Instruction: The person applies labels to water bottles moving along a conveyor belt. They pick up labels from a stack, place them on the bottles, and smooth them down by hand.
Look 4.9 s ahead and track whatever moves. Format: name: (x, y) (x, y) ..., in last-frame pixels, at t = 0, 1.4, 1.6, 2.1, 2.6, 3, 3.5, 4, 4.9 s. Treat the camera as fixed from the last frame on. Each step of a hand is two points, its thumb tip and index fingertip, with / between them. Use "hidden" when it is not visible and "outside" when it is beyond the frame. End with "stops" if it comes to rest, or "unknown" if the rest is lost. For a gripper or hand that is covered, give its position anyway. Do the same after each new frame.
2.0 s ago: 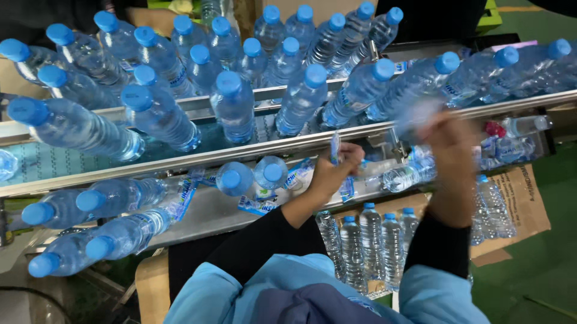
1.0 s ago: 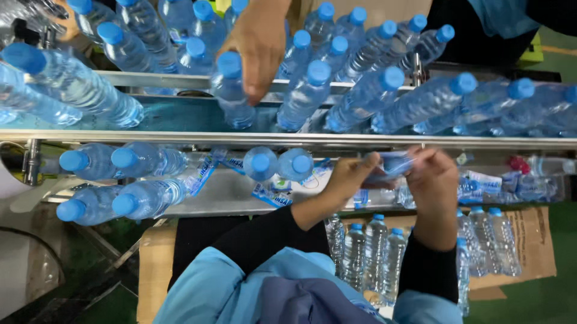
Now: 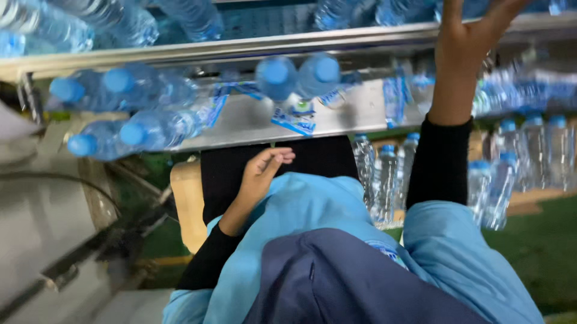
stack of blue and white labels: hidden (572, 88) outside (345, 156) (273, 153) (278, 150) (292, 156) (314, 120) (340, 69)
clear water bottle: (500, 95) (500, 95) (500, 95) (500, 95) (486, 101) outside outside outside outside
left hand: (281, 156)/(290, 151) (374, 163)/(380, 146) (368, 168)/(376, 155) (339, 154)/(364, 120) (280, 143)/(287, 137) (281, 132)/(291, 131) (298, 145)/(306, 140) (334, 119)/(332, 107) (383, 75)/(369, 21)

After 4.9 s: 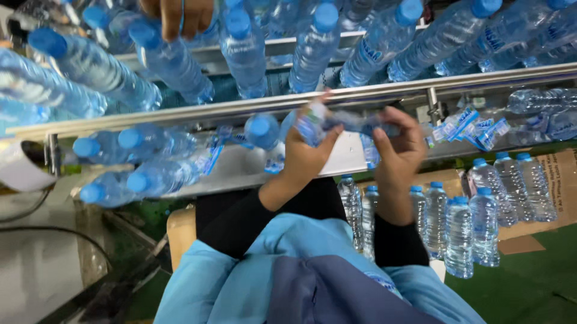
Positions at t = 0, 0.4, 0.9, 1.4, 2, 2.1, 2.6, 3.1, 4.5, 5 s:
stack of blue and white labels: (312, 124) (362, 114) (352, 127) (365, 119) (365, 110) (366, 111) (350, 118) (343, 109) (344, 111) (308, 120)
blue sleeve label: (359, 121) (403, 119) (441, 13) hidden hidden hidden hidden hidden hidden hidden
left hand: (347, 127)/(329, 90) (382, 117)/(385, 83) (361, 123)/(380, 112) (379, 108)/(386, 94) (394, 100)/(387, 97) (390, 101)/(384, 101) (358, 102)/(370, 92) (359, 94)/(363, 90) (367, 113)/(367, 104) (313, 103)/(321, 93)
right hand: (371, 129)/(388, 110) (416, 127)/(420, 121) (459, 29)/(465, 27) (445, 33)/outside (392, 114)/(412, 79) (384, 117)/(397, 97) (394, 16)/(400, 19) (393, 66)/(466, 18) (396, 121)/(427, 77) (333, 22)/(342, 19)

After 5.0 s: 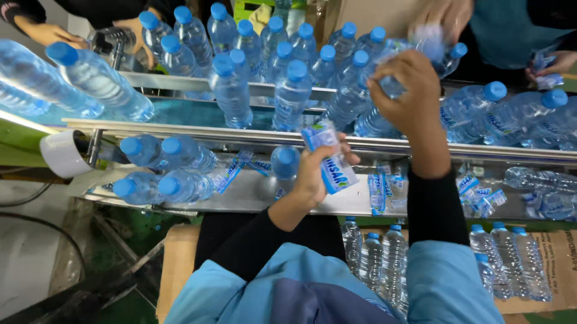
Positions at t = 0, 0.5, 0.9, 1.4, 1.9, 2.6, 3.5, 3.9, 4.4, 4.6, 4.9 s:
stack of blue and white labels: (329, 157) (332, 154) (322, 152) (284, 152) (278, 150) (260, 160) (268, 157) (229, 156) (137, 147) (118, 150) (123, 140)
blue sleeve label: hidden hidden hidden hidden (291, 135) (287, 50) hidden hidden hidden hidden hidden
blue sleeve label: hidden hidden hidden hidden hidden hidden hidden hidden (136, 76) (131, 49) hidden
left hand: (336, 144)/(343, 137) (352, 145)/(353, 136) (328, 138)/(329, 138) (296, 143)/(297, 124) (293, 140)/(289, 140) (253, 136)/(278, 138) (278, 149)/(280, 133) (244, 144)/(241, 136) (115, 122)/(148, 118) (102, 125)/(124, 121) (127, 131)/(127, 108)
right hand: (366, 82)/(374, 81) (375, 115)/(430, 81) (385, 126)/(382, 123) (344, 103)/(388, 65) (294, 149)/(298, 140) (279, 75)/(290, 70) (334, 109)/(396, 69) (257, 161)/(267, 132) (151, 69)/(161, 68) (135, 56)/(129, 48) (160, 82)/(166, 33)

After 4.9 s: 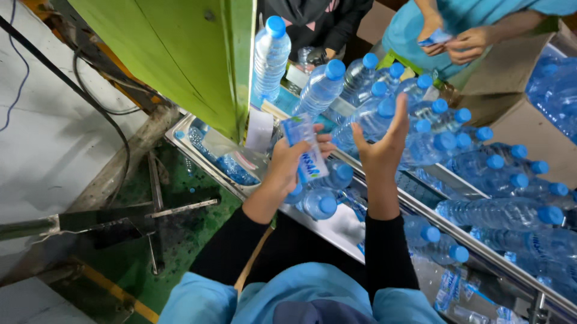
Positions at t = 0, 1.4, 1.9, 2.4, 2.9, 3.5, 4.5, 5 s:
stack of blue and white labels: (305, 149) (362, 170) (384, 195) (388, 190) (408, 206) (409, 204) (424, 210) (424, 213)
left hand: (316, 146)/(322, 127) (386, 164)/(386, 154) (396, 173)/(402, 177) (402, 184)/(406, 170) (427, 195)/(415, 192) (426, 204)/(430, 188) (443, 208)/(445, 198) (447, 208)/(439, 207)
right hand: (357, 119)/(405, 96) (417, 144)/(457, 120) (453, 180)/(457, 184) (443, 161)/(479, 134) (438, 210)/(444, 206) (460, 183)/(513, 158) (460, 205)/(526, 180) (524, 223)/(529, 224)

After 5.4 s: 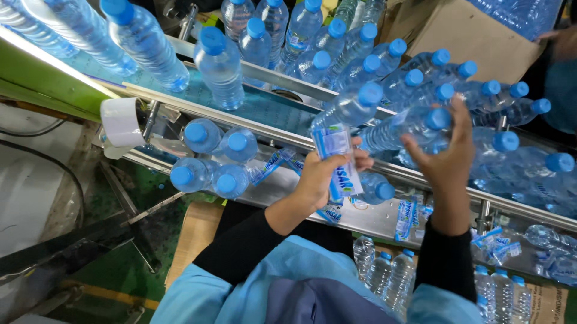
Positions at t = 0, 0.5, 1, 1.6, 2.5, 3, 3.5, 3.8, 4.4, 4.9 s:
stack of blue and white labels: (337, 162) (355, 173) (343, 169) (339, 167) (353, 176) (336, 160) (345, 171) (344, 172) (352, 173) (349, 165)
blue sleeve label: hidden hidden hidden hidden (392, 170) (369, 111) hidden hidden hidden hidden
blue sleeve label: hidden hidden hidden hidden hidden hidden (389, 151) (388, 97) hidden hidden
blue sleeve label: hidden hidden hidden hidden hidden hidden hidden hidden (382, 167) (413, 119)
left hand: (352, 158)/(360, 144) (372, 164)/(373, 165) (360, 164)/(369, 152) (352, 148)/(362, 153) (378, 168)/(371, 162) (354, 156)/(356, 138) (356, 153)/(359, 159) (359, 166)/(368, 156) (373, 167)/(373, 161) (362, 164)/(371, 145)
right hand: (406, 133)/(451, 103) (458, 169)/(456, 176) (425, 139)/(481, 115) (440, 162)/(443, 163) (391, 178)/(402, 173) (362, 120)/(402, 77) (406, 165)/(412, 159) (394, 103)/(402, 97) (400, 173)/(403, 169) (406, 125)/(440, 101)

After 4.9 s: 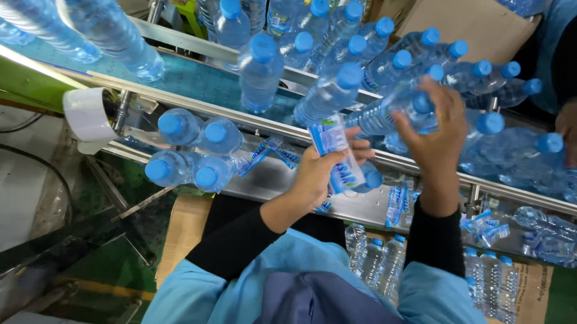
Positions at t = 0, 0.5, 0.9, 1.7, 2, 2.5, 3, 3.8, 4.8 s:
stack of blue and white labels: (336, 154) (345, 163) (344, 163) (358, 170) (344, 170) (345, 164) (317, 168) (310, 149) (315, 155)
blue sleeve label: hidden (396, 163) (426, 104) hidden hidden hidden hidden hidden hidden
blue sleeve label: hidden hidden hidden hidden hidden (375, 165) (373, 71) hidden hidden
left hand: (350, 153)/(359, 133) (361, 154)/(358, 159) (361, 158)/(371, 152) (370, 157)/(382, 165) (359, 164)/(370, 152) (367, 164)/(362, 159) (319, 144)/(337, 149) (341, 146)/(331, 139) (332, 148)/(340, 136)
right hand: (395, 110)/(429, 84) (412, 160)/(417, 157) (425, 106)/(446, 92) (461, 130)/(472, 137) (434, 129)/(495, 115) (388, 173)/(386, 171) (368, 109)/(365, 103) (339, 161)/(377, 124) (369, 123)/(437, 85)

